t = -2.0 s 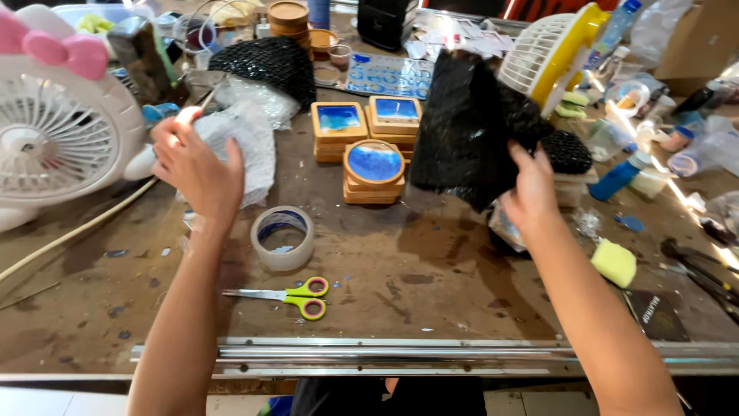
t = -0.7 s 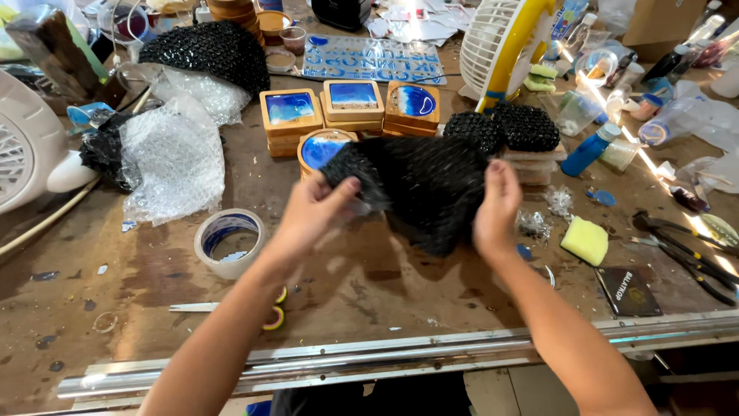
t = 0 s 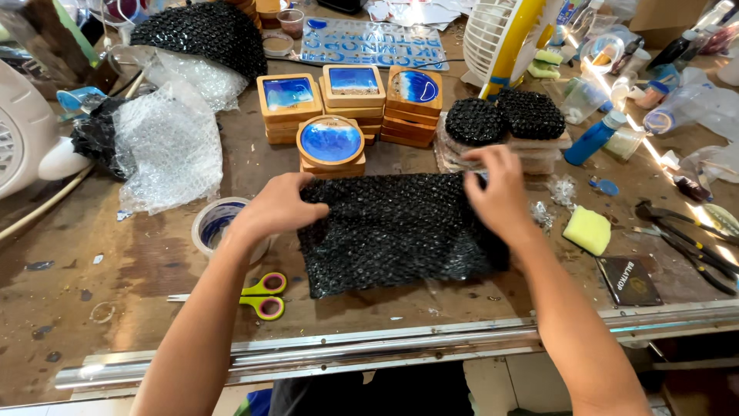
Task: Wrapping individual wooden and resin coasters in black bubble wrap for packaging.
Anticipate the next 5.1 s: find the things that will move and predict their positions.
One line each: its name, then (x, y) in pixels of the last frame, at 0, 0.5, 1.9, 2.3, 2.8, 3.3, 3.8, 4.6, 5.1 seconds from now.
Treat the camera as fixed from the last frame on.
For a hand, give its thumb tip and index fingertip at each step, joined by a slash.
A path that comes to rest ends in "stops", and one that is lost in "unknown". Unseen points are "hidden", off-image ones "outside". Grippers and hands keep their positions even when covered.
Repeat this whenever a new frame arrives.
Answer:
black bubble wrap sheet: (401, 231) (386, 230) (379, 230) (381, 231) (382, 229) (376, 203) (380, 205) (384, 213) (378, 228)
left hand: (325, 207)/(313, 188) (335, 208)/(348, 160) (374, 184)/(366, 189) (376, 191)/(370, 193) (363, 282)/(366, 251) (370, 208)/(367, 203) (373, 207)/(372, 205) (380, 193)/(379, 192) (356, 181)/(355, 180)
right hand: (467, 178)/(464, 162) (409, 196)/(406, 194) (386, 173)/(388, 175) (441, 151)/(437, 152) (414, 174)/(420, 173) (384, 208)/(383, 183) (388, 202)/(388, 199) (413, 195)/(413, 193) (506, 128)/(508, 126)

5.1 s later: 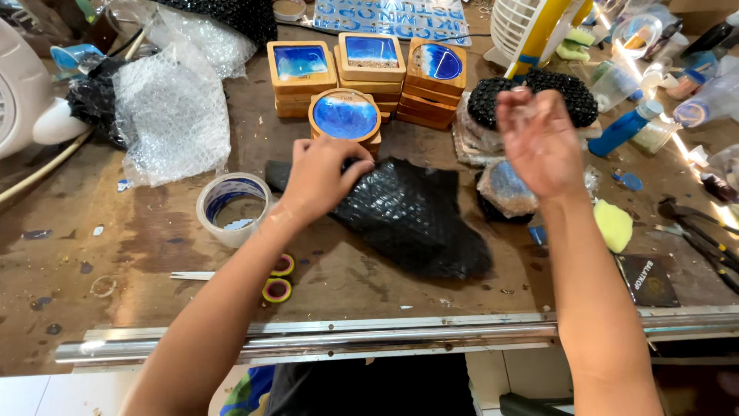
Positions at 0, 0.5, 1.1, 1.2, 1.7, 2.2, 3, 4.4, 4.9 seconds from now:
black bubble wrap sheet: (393, 214) (399, 218) (401, 220) (401, 220) (400, 223) (401, 225) (400, 226) (403, 187) (427, 189)
left hand: (371, 163)/(370, 162) (384, 171)/(381, 176) (384, 176)/(382, 175) (384, 176)/(382, 175) (384, 175)/(377, 178) (383, 176)/(376, 177) (383, 177)/(376, 178) (360, 136)/(338, 108) (373, 165)/(356, 118)
right hand: (538, 112)/(540, 110) (608, 120)/(616, 114) (552, 208)/(552, 201) (548, 211)/(551, 200) (596, 176)/(596, 160) (559, 191)/(567, 167) (567, 197)/(569, 202) (445, 155)/(441, 142) (460, 160)/(460, 143)

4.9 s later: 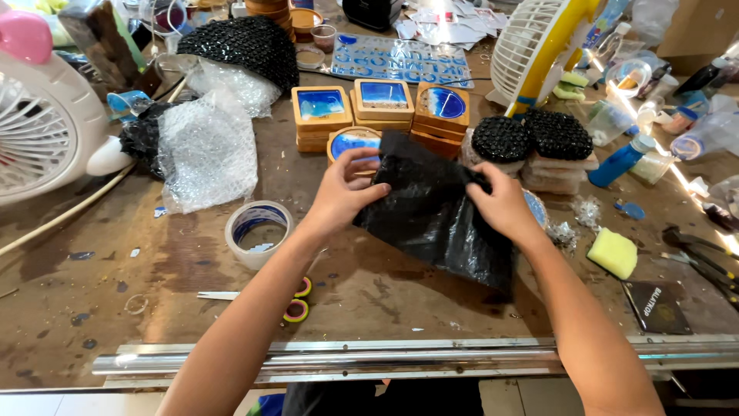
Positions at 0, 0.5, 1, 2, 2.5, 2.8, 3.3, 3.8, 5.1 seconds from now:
black bubble wrap sheet: (436, 214) (421, 235) (429, 244) (428, 247) (426, 244) (426, 229) (432, 231) (429, 231) (404, 241)
left hand: (388, 191)/(372, 150) (397, 196)/(394, 165) (415, 202)/(420, 196) (424, 207)/(426, 205) (412, 194)/(417, 193) (378, 172)/(381, 171) (387, 175)/(389, 182) (386, 178)/(389, 177) (345, 195)/(345, 171)
right hand: (466, 188)/(466, 173) (430, 197)/(423, 171) (432, 193)/(430, 194) (432, 192)/(431, 199) (441, 187)/(444, 192) (504, 165)/(505, 171) (562, 203)/(574, 207) (560, 233)/(569, 230) (467, 216)/(481, 178)

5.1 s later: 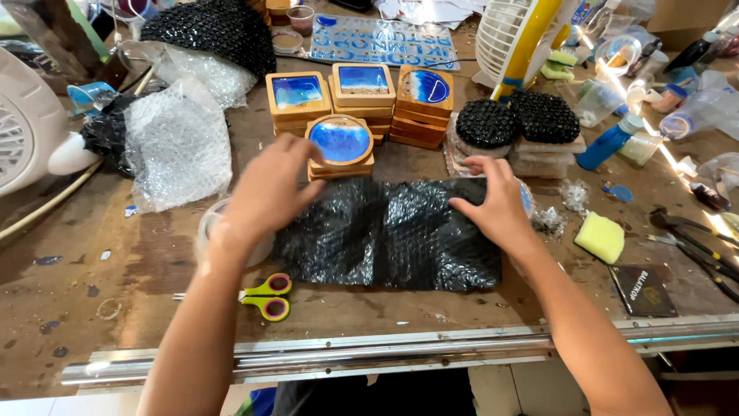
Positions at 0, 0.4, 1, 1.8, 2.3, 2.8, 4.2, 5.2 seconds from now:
square wooden coaster with round blue resin inlay: (425, 88) (425, 88) (425, 88) (419, 86) (419, 91) (434, 151) (388, 230) (390, 231)
left hand: (321, 188)/(320, 163) (403, 273)/(391, 224) (399, 271)/(381, 219) (386, 277)/(371, 218) (386, 275)/(371, 218) (408, 231)/(372, 173) (373, 212)/(360, 176) (386, 241)/(386, 215)
right hand: (450, 205)/(464, 166) (418, 215)/(426, 186) (392, 246)/(409, 200) (423, 114)/(423, 99) (421, 122)/(424, 108) (465, 130)/(464, 117) (394, 269)/(394, 203) (458, 200)/(470, 194)

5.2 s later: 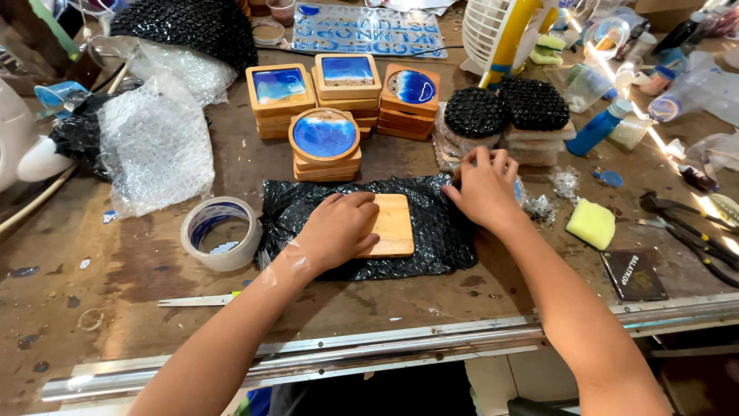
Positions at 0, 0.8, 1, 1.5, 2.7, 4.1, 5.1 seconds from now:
black bubble wrap sheet: (381, 231) (401, 231) (398, 230) (356, 232) (340, 233) (387, 238) (393, 229)
square wooden coaster with round blue resin inlay: (380, 225) (380, 222) (387, 224) (374, 228) (360, 226) hidden hidden
left hand: (376, 236)/(376, 209) (384, 259)/(371, 202) (392, 260)/(379, 207) (400, 263)/(382, 203) (292, 219)/(289, 189) (399, 213)/(395, 192) (410, 243)/(410, 210)
right hand: (449, 191)/(460, 185) (439, 205)/(447, 165) (442, 205)/(455, 165) (394, 212)/(403, 175) (383, 243)/(373, 224) (406, 222)/(399, 230) (415, 213)/(421, 179)

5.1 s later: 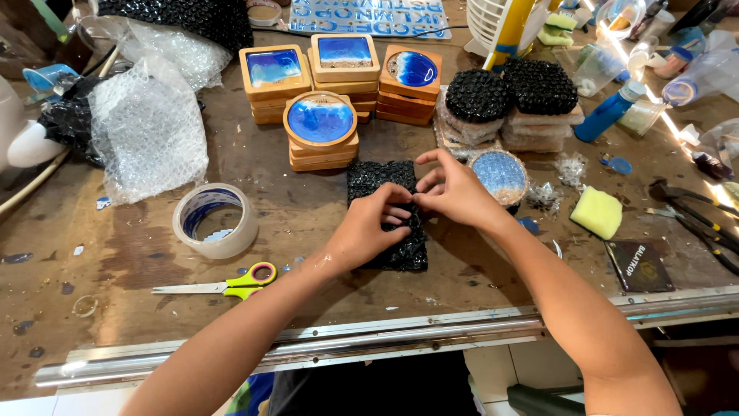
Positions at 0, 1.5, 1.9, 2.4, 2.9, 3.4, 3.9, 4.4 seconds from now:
strip of clear tape: hidden (426, 179) (427, 189) (425, 205) (423, 205) (422, 205) hidden hidden
left hand: (408, 231)/(409, 197) (423, 242)/(414, 192) (423, 244)/(418, 182) (423, 243)/(417, 208) (423, 243)/(406, 214) (424, 241)/(422, 199) (427, 258)/(418, 194) (425, 254)/(414, 188)
right hand: (414, 200)/(420, 165) (447, 150)/(438, 162) (435, 188)/(435, 182) (440, 192)/(437, 190) (439, 196)/(436, 198) (432, 200)/(437, 199) (426, 203)/(434, 210) (424, 208)/(429, 210)

